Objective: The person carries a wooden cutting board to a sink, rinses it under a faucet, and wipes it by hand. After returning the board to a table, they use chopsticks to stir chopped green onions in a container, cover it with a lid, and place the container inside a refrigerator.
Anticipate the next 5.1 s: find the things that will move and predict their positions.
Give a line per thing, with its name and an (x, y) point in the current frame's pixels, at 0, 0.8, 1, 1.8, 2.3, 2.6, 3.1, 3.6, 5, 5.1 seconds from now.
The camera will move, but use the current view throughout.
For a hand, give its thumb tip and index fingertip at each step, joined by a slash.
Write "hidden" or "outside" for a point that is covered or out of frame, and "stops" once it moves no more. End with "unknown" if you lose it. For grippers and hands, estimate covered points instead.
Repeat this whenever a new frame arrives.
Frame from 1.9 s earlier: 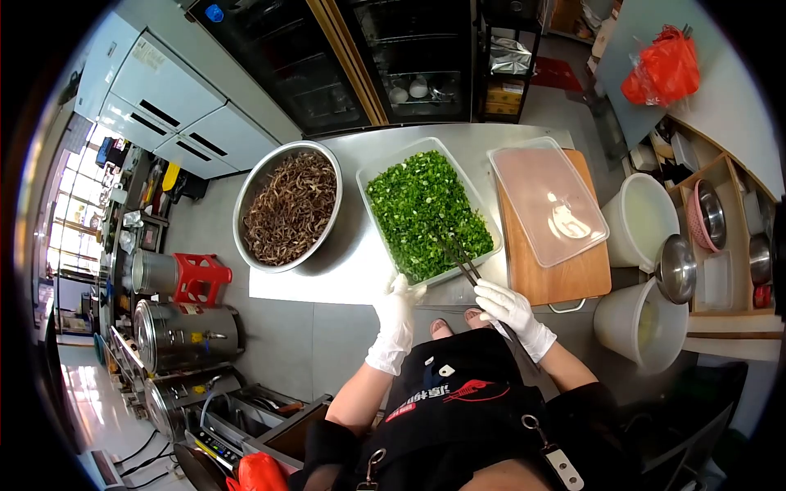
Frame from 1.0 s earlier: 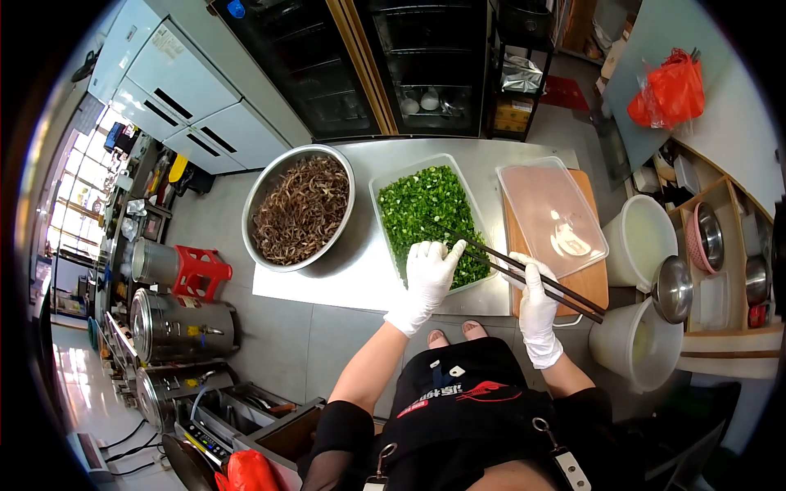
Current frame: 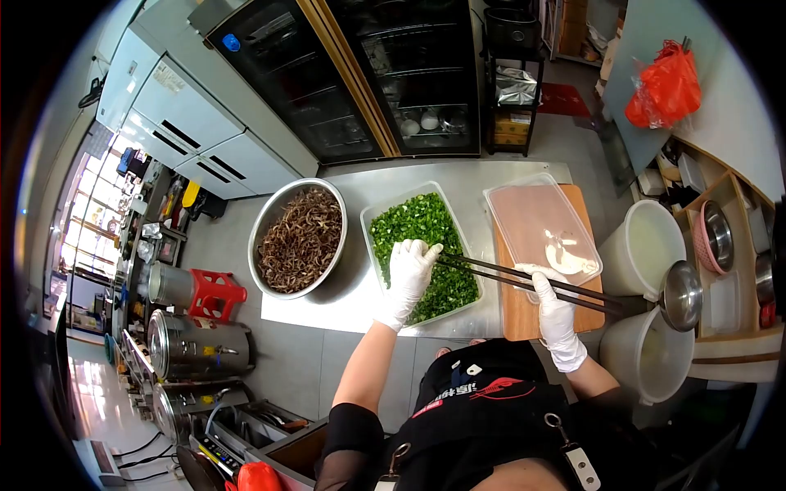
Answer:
pair of long dark chopsticks: (531, 281) (538, 232) (522, 227) (395, 484) outside outside outside outside outside outside
left hand: (431, 256)/(439, 247) (413, 266)/(413, 255) (405, 280)/(406, 272) outside outside outside outside outside outside outside
right hand: (537, 274)/(526, 271) (566, 218)/(551, 219) (552, 212)/(540, 214) (379, 468)/(382, 474) outside outside outside outside outside outside

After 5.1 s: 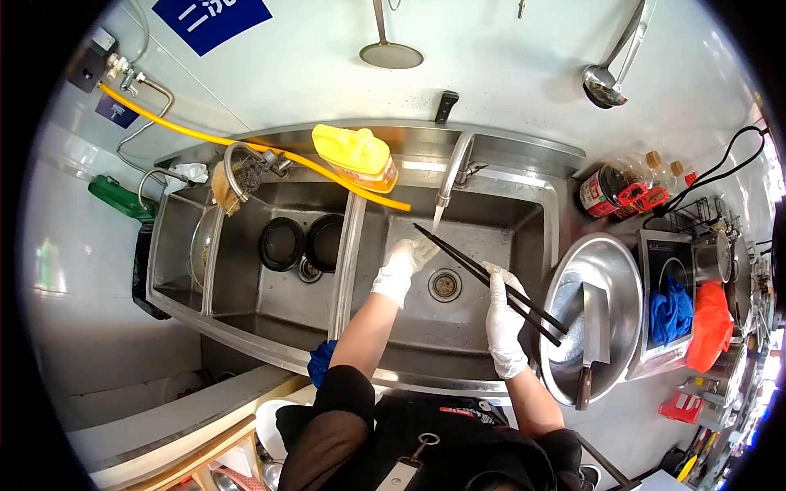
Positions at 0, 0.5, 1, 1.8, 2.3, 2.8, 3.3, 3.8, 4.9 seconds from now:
pair of long dark chopsticks: (491, 281) (512, 297) (559, 351) (527, 374) (562, 398) (591, 450) (572, 438) outside outside
metal faucet handle: (473, 169) (473, 169) (482, 155) (458, 163) (562, 234) (562, 234) hidden hidden hidden
left hand: (415, 234)/(422, 232) (424, 233)/(425, 232) (497, 170)/(491, 167) (475, 148)/(473, 147) (600, 236)/(598, 229) (459, 324)/(455, 291) (553, 310)/(557, 291) (613, 472)/(619, 459) outside
right hand: (494, 275)/(488, 268) (510, 290)/(505, 281) (553, 335)/(555, 327) (537, 350)/(519, 355) (546, 392)/(557, 386) (585, 436)/(591, 427) (584, 423)/(597, 416) outside outside

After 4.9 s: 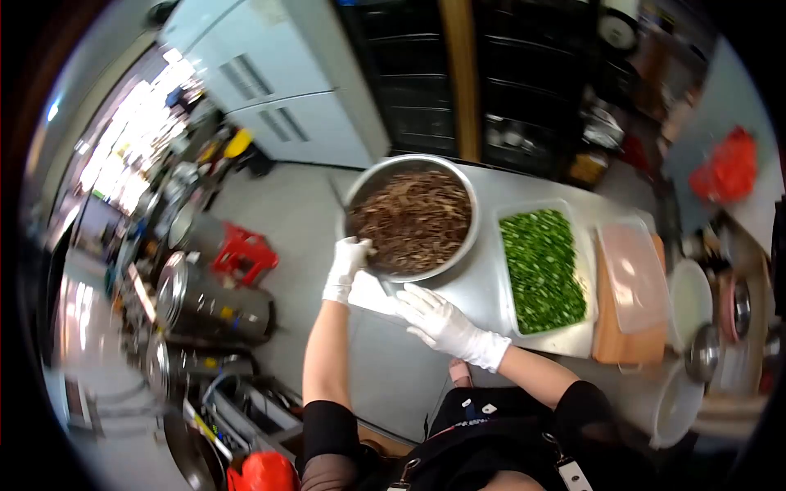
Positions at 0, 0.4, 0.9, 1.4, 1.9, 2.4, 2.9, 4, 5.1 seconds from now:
clear container of chopped green onions: (543, 270) (543, 270) (543, 270) (543, 270) (543, 270) (542, 269) (538, 271) (540, 271) (524, 297)
translucent rectangular plastic lid: (632, 274) (632, 274) (638, 274) (626, 221) (559, 260) (546, 263) (540, 267) (539, 269) (524, 295)
left hand: (371, 242)/(370, 244) (375, 233)/(360, 221) (362, 237)/(354, 243) (489, 261)/(491, 249) (500, 281)/(491, 275) (511, 279)/(502, 274) (510, 286)/(501, 277) (514, 286)/(505, 278) (501, 343)/(489, 344)
right hand: (417, 330)/(404, 307) (636, 326)/(640, 312) (647, 326)/(647, 324) (675, 287)/(681, 287) (586, 303)/(586, 299) (595, 315)/(595, 323) (590, 277)/(590, 274) (568, 210)/(570, 212) (552, 232)/(554, 235)

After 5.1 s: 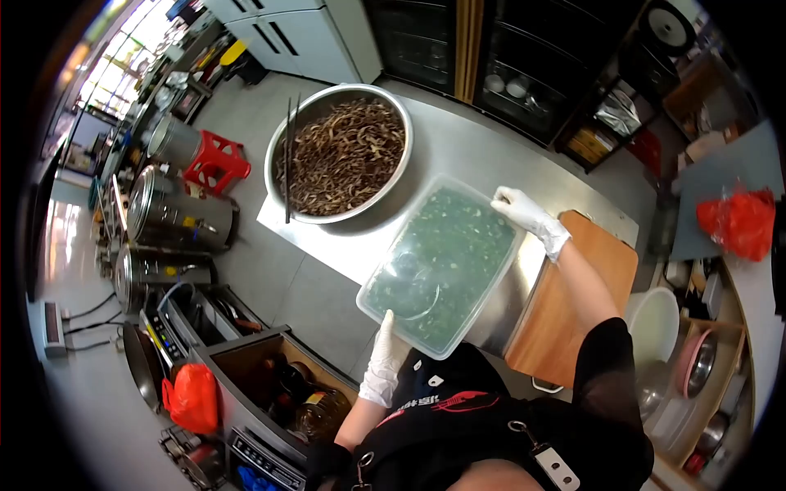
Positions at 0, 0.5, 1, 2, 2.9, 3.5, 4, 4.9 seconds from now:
clear container of chopped green onions: (441, 268) (400, 299) (234, 334) (162, 213) (195, 95) (191, 76) (183, 72) (205, 49)
translucent rectangular plastic lid: (441, 265) (395, 298) (226, 332) (159, 208) (194, 92) (191, 75) (183, 71) (203, 47)
pale blue refrigerator door with black handle: (280, 5) (280, 5) (280, 5) (280, 5) (280, 5) outside outside outside
left hand: (391, 313)/(387, 308) (340, 331)/(349, 318) (201, 358)/(208, 336) (147, 250)/(155, 238) (173, 113)/(181, 111) (168, 94)/(174, 94) (163, 87)/(170, 86) (191, 48)/(199, 47)
right hand: (492, 205)/(496, 208) (434, 229)/(443, 233) (242, 277)/(250, 270) (162, 167)/(166, 164) (214, 71)/(217, 73) outside outside/(232, 1) (200, 67)/(207, 74)

